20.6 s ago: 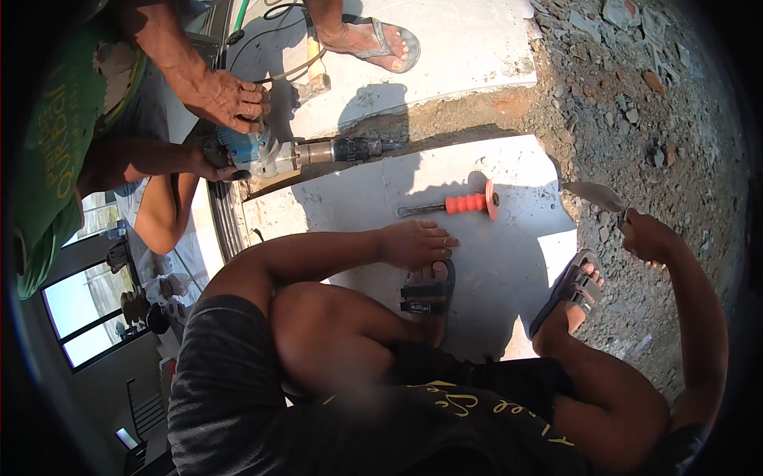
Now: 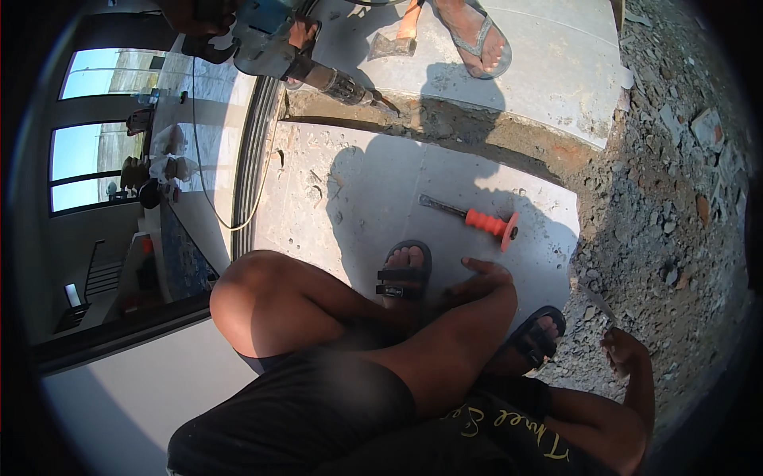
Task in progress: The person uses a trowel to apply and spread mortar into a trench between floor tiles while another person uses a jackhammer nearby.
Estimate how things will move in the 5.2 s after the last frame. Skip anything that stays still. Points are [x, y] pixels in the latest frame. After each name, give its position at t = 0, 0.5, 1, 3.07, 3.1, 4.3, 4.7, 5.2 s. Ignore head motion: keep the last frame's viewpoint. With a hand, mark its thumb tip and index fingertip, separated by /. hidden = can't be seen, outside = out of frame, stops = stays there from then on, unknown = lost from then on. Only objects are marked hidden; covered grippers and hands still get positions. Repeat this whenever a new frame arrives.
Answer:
metal trowel with wooden handle: [603, 309] [595, 293] [595, 290] [455, 126] [452, 122] [431, 106] [397, 108] [440, 112]
right hand: [603, 345]/[606, 346] [605, 325]/[606, 330] [606, 322]/[607, 328] [473, 108]/[478, 107] [473, 104]/[477, 103] [452, 85]/[452, 92] [401, 98]/[405, 105] [443, 91]/[445, 100]

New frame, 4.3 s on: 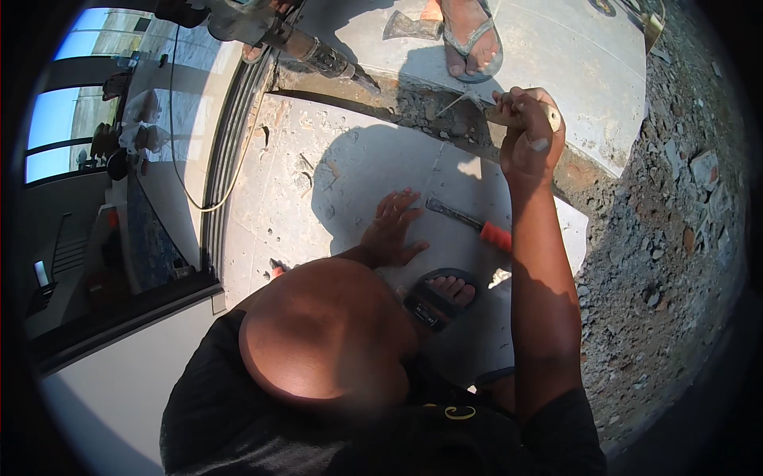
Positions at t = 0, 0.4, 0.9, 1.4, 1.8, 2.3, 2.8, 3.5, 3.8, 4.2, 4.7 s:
metal trowel with wooden handle: [483, 109] [427, 99] [485, 116] [481, 121] [552, 152] [463, 115] [549, 156] [476, 117] [463, 105] [497, 125] [451, 114]
right hand: [513, 92]/[510, 100] [433, 89]/[437, 98] [492, 94]/[493, 105] [502, 112]/[500, 121] [555, 133]/[556, 139] [485, 106]/[482, 111] [569, 157]/[568, 160] [483, 108]/[487, 116] [475, 90]/[478, 97] [499, 114]/[501, 124] [456, 95]/[462, 107]

